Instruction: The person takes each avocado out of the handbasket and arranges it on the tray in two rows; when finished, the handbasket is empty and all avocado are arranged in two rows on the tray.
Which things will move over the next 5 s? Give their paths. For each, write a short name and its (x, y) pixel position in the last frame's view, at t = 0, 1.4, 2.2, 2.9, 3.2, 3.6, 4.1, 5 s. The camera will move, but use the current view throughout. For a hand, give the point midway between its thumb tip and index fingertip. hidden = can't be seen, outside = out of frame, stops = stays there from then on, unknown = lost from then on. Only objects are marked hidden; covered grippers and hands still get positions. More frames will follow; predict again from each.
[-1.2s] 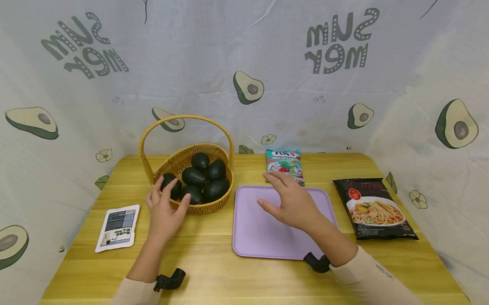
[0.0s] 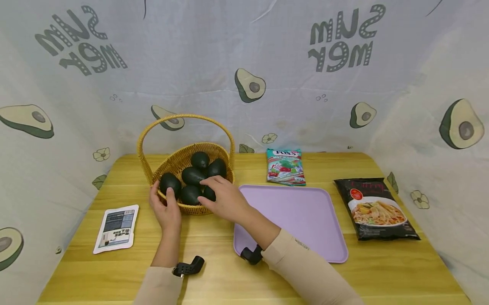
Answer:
dark green avocado: (191, 195) (188, 194) (189, 195) (191, 193) (199, 185) (218, 182) (248, 180) (250, 187)
right hand: (207, 192) (193, 191) (199, 186) (201, 189) (211, 183) (233, 181) (260, 179) (258, 185)

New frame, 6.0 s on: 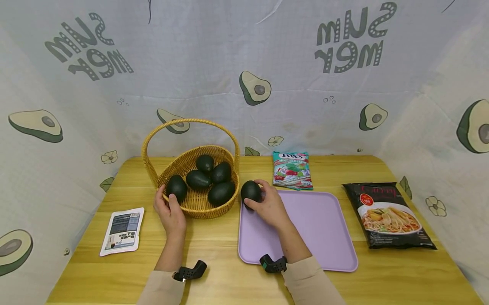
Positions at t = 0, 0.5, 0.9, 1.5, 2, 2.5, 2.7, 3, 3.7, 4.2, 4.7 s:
dark green avocado: (221, 193) (221, 193) (221, 193) (221, 193) (221, 193) (221, 193) (221, 193) (215, 194) (208, 196) (204, 196) (207, 191)
right hand: (259, 191) (258, 191) (260, 192) (263, 189) (255, 186) (230, 196) (219, 196) (214, 191) (213, 197) (210, 196) (212, 191)

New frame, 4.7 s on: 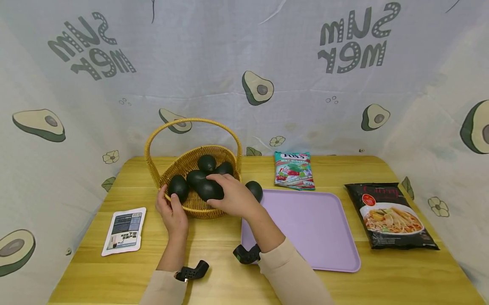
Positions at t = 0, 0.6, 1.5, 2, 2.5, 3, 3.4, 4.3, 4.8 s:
dark green avocado: (210, 191) (221, 189) (257, 195) (279, 194) (292, 196) stops
right hand: (215, 191) (227, 189) (265, 192) (287, 188) (300, 189) (303, 190) (304, 191) (304, 191) (308, 189)

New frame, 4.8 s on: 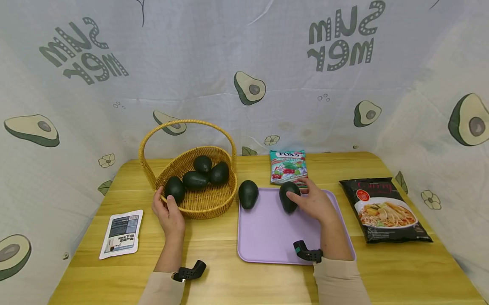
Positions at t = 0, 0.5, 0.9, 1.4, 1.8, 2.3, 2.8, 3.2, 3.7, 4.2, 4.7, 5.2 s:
right hand: (303, 186) (300, 180) (288, 186) (296, 188) (297, 189) (296, 190) (296, 189) (298, 187) (272, 186) (234, 199) (204, 194) (196, 181)

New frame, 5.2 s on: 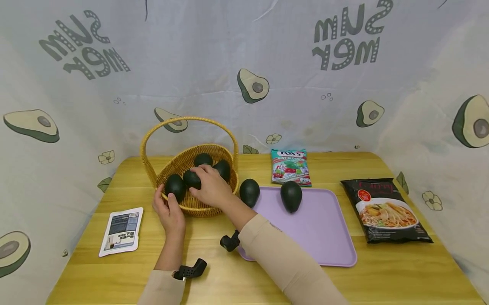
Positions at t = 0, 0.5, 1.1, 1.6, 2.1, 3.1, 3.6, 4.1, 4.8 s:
dark green avocado: (193, 179) (193, 179) (192, 179) (193, 179) (193, 180) (192, 170) (197, 167) (208, 172) (247, 180)
right hand: (198, 179) (198, 180) (198, 180) (197, 181) (198, 179) (197, 170) (202, 166) (216, 172) (254, 177)

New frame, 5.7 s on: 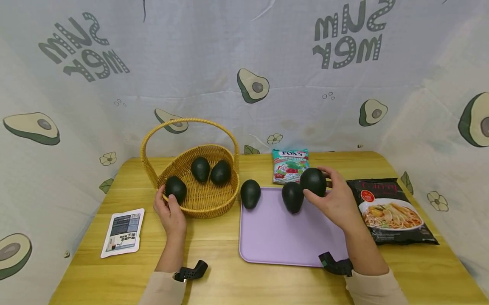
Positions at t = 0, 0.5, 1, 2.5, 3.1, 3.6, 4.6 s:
dark green avocado: (313, 184) (332, 195) stops
right hand: (321, 180) (338, 190) (340, 193) (344, 182) (306, 188) (269, 194) (191, 185)

